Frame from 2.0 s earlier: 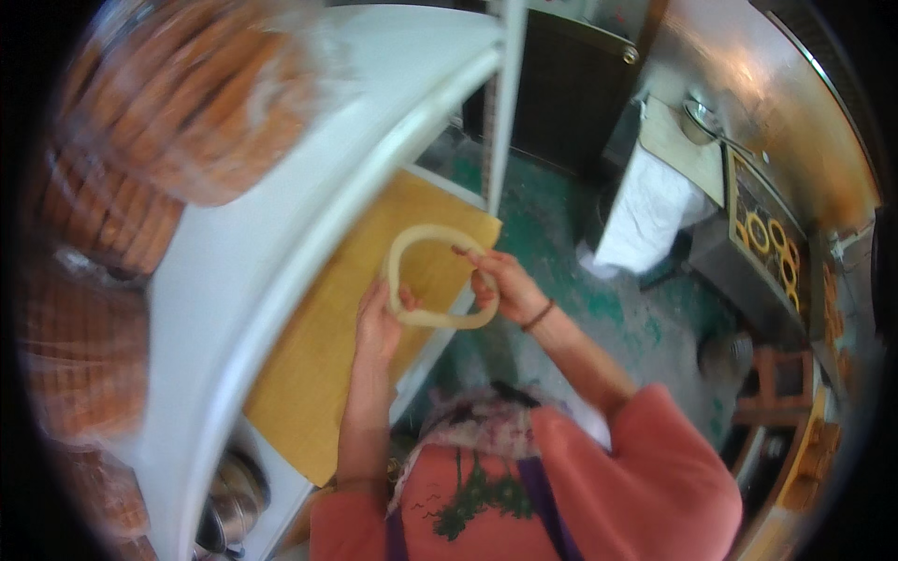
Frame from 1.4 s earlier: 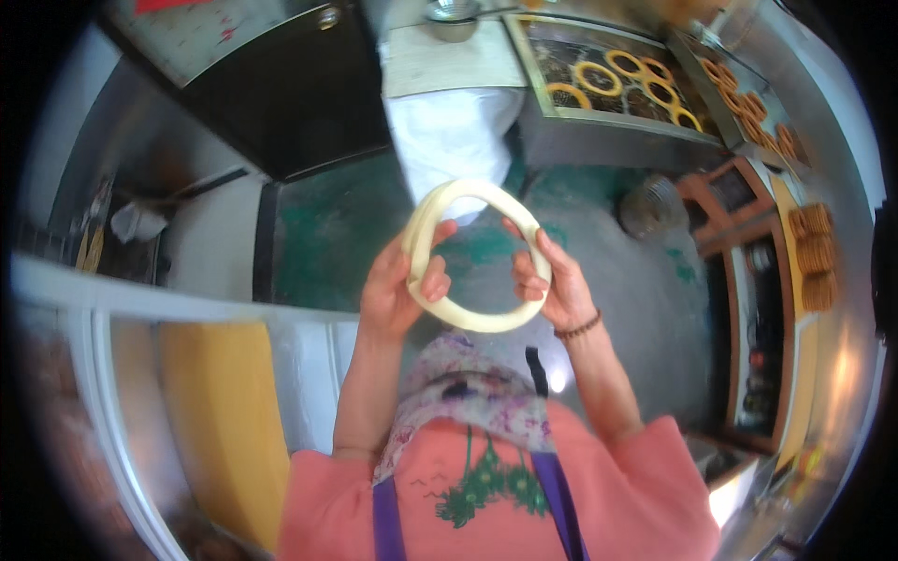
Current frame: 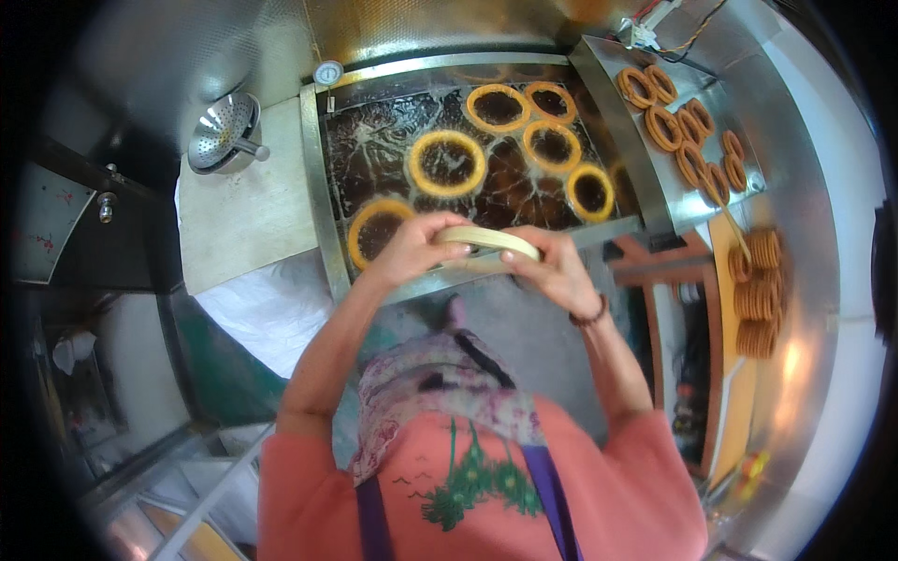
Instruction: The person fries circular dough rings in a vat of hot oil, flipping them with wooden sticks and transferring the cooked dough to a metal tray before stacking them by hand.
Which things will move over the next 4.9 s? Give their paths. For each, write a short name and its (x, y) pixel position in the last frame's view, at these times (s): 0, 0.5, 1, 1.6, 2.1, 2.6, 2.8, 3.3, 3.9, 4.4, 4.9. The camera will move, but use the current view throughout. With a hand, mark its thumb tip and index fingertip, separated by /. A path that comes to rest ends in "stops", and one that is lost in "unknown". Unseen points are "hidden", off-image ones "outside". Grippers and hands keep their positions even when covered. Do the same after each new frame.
dough ring: (485, 248) (477, 226) (456, 203) hidden hidden hidden hidden hidden hidden hidden hidden
long wooden chopsticks: (734, 231) (734, 231) (734, 231) (734, 231) (734, 231) (730, 193) (735, 191) (743, 198) (746, 178) (715, 143) (753, 165)
golden fried dough ring: (688, 128) (688, 128) (688, 128) (688, 128) (688, 128) (688, 128) (688, 128) (688, 128) (688, 128) (689, 127) (717, 131)
golden fried dough ring: (699, 116) (699, 116) (699, 116) (699, 116) (699, 116) (699, 116) (699, 116) (699, 116) (699, 116) (699, 116) (719, 111)
left hand: (468, 249)/(474, 230) (460, 235)/(461, 225) (347, 252)/(346, 242) (369, 421)/(365, 416) unknown
right hand: (507, 254)/(499, 241) (493, 226)/(485, 216) (482, 198)/(479, 192) (655, 306)/(656, 315) (723, 243)/(716, 242) (738, 200)/(737, 201) (739, 201)/(738, 201) (743, 203)/(743, 199) (742, 177)/(741, 174) (710, 154)/(706, 144) (754, 166)/(753, 164)

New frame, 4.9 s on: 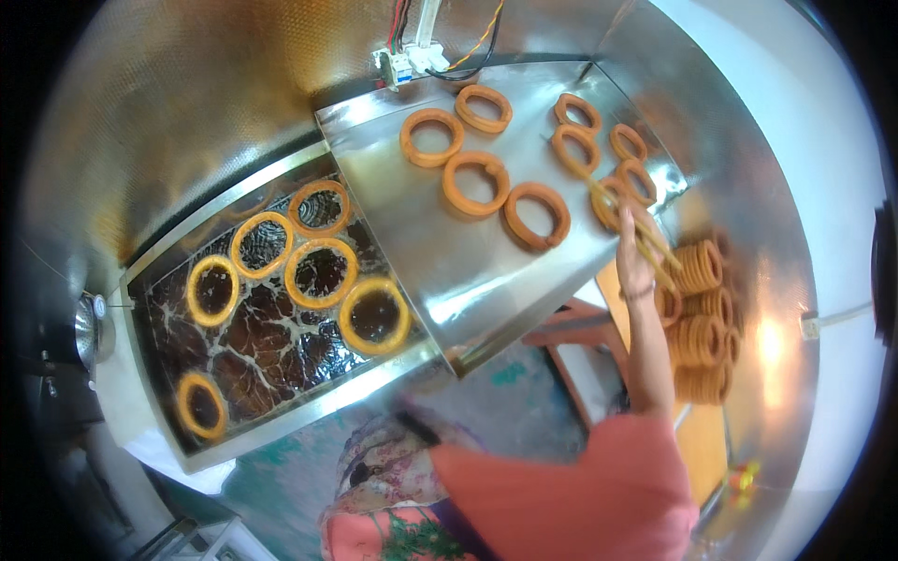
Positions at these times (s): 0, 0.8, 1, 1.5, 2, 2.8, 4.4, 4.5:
long wooden chopsticks: (620, 213) (544, 219) (539, 207) (433, 293) (270, 361) (245, 395) (232, 316) (231, 316)
golden fried dough ring: (536, 216) (572, 200) stops
golden fried dough ring: (476, 184) (482, 187) (489, 178) stops
right hand: (625, 211)/(625, 206) (563, 216)/(562, 211) (561, 203)/(561, 195) (564, 294)/(568, 271) (385, 399)/(373, 384) (300, 374)/(297, 372) (236, 306)/(238, 302) (234, 306)/(235, 302)

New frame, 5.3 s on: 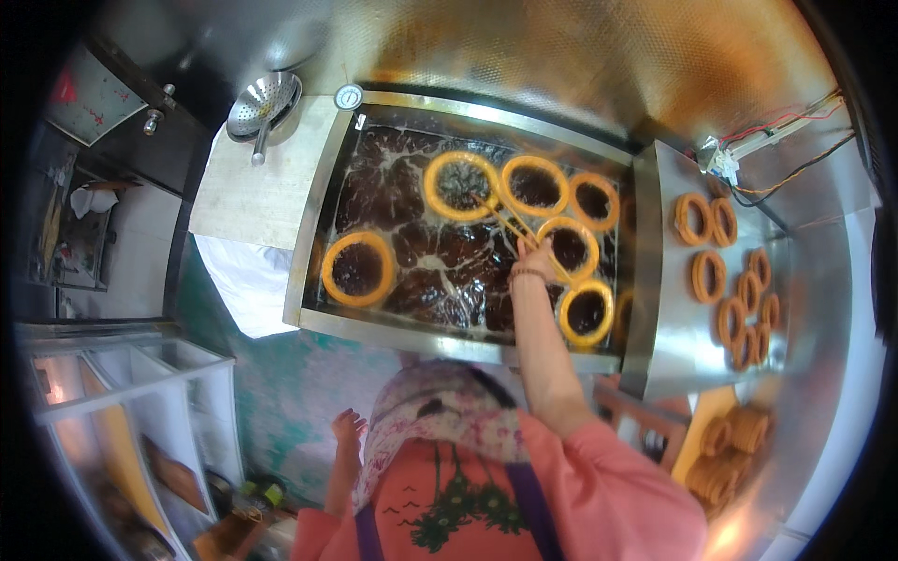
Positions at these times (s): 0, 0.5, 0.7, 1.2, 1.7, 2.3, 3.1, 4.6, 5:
long wooden chopsticks: (511, 224) (497, 216) (500, 220) (533, 271) (540, 275) (576, 303) (602, 262) (602, 285) (627, 285)
dough ring: (462, 185) (462, 188) (457, 185) (475, 216) (472, 224) (466, 186) stops
dough ring: (535, 187) (535, 187) (535, 187) (535, 187) (535, 187) (535, 187) (535, 187) (552, 192) (545, 193)
left hand: (355, 415)/(351, 405) (343, 419)/(338, 406) (336, 419)/(332, 408) (350, 404)/(348, 396) (359, 411)/(357, 403) (359, 407)/(357, 400) (353, 405)/(351, 395) unknown
right hand: (549, 237)/(541, 237) (534, 236)/(524, 233) (534, 238)/(525, 234) (567, 289)/(561, 284) (568, 278)/(568, 276) (597, 301)/(594, 297) (629, 271)/(626, 269) (626, 293)/(625, 291) (642, 288)/(638, 288)

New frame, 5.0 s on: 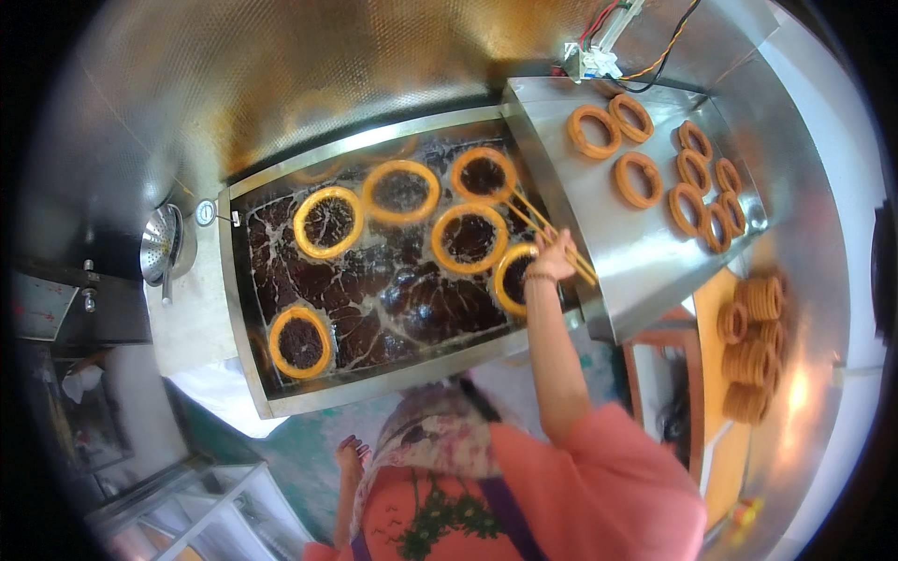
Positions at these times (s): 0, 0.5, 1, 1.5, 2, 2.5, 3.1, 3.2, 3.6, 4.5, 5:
long wooden chopsticks: (547, 236) (534, 230) (565, 276) (516, 262) (550, 304) (592, 351) (576, 352) (593, 370) (576, 339) (343, 309) (373, 312)
dough ring: (483, 175) (482, 157) (479, 169) stops
dough ring: (469, 238) (469, 238) (469, 238) (468, 223) (473, 227) (461, 209) stops
dough ring: (522, 279) (522, 279) (522, 279) (522, 279) (522, 279) (525, 279) (523, 279) (525, 288) (455, 334) stops
left hand: (356, 445)/(354, 437) (353, 451)/(351, 443) (353, 440)/(352, 431) (350, 438)/(349, 429) (352, 428)/(352, 419) (352, 427)/(352, 417) (339, 422)/(343, 417) (342, 422)/(346, 417) (358, 440)/(359, 435) (397, 485)/(394, 481) (398, 482)/(394, 477)
right hand: (564, 231)/(562, 232) (565, 251)/(556, 247) (589, 280)/(587, 281) (550, 271)/(542, 269) (577, 312)/(574, 310) (611, 352)/(608, 350) (606, 377)/(601, 374) (621, 387)/(618, 384) (629, 364)/(621, 357) (343, 292)/(345, 290) (403, 287)/(400, 290)

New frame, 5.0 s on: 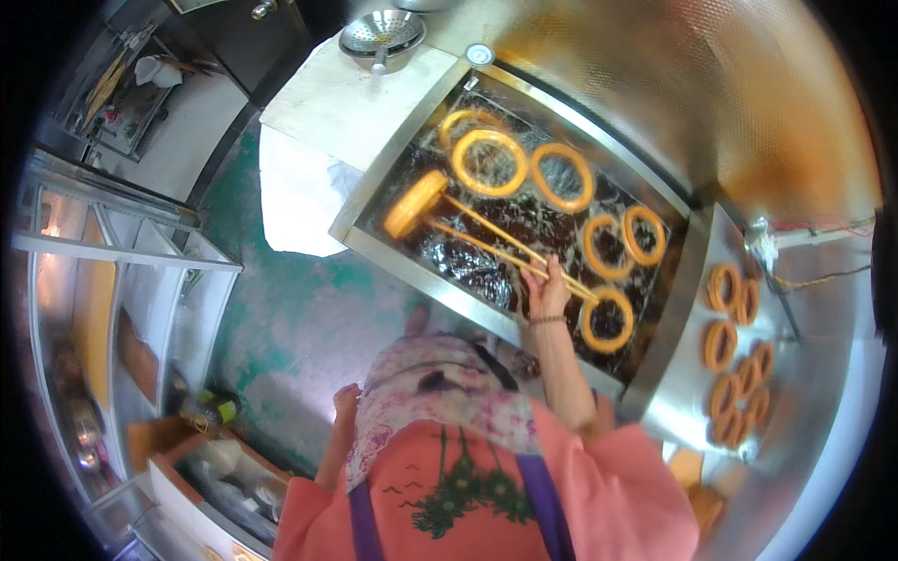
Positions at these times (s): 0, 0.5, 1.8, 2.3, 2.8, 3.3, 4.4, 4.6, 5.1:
long wooden chopsticks: (512, 250) (530, 281) (616, 160) (603, 145) (535, 114) (591, 139) (625, 205) (621, 209) (549, 172)
dough ring: (469, 135) (469, 135) (469, 135) (469, 135) (485, 147) (483, 132) stops
left hand: (355, 387)/(354, 380) (361, 379)/(360, 372) (364, 379)/(366, 375) (363, 378)/(363, 373) (358, 379)/(357, 375) (358, 373)/(357, 366) (357, 361)/(357, 355) (357, 358)/(357, 353) (351, 367)/(350, 363)
right hand: (553, 257)/(546, 256) (554, 274)/(549, 271) (617, 145)/(614, 146) (595, 131)/(595, 135) (524, 110)/(523, 110) (597, 123)/(593, 123) (659, 203)/(653, 201) (642, 200)/(637, 199) (566, 164)/(564, 167)

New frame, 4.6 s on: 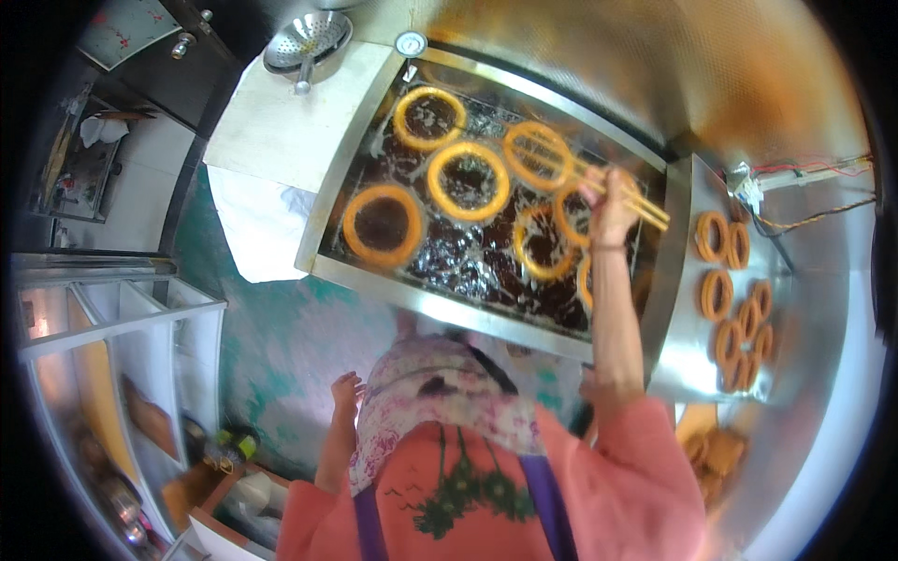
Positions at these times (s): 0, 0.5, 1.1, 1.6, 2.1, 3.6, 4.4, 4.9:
long wooden chopsticks: (592, 182) (509, 153) (509, 159) (487, 161) (501, 166) (557, 194) (577, 180) (594, 177)
dough ring: (429, 118) (429, 118) (422, 119) (424, 128) (419, 131) (458, 152) (412, 134) (412, 134)
right hand: (614, 171)/(608, 169) (525, 142)/(524, 144) (522, 146)/(520, 148) (512, 159)/(507, 162) (522, 155)/(521, 155) (577, 187)/(574, 186) (580, 163)/(577, 163) (594, 160)/(587, 161)

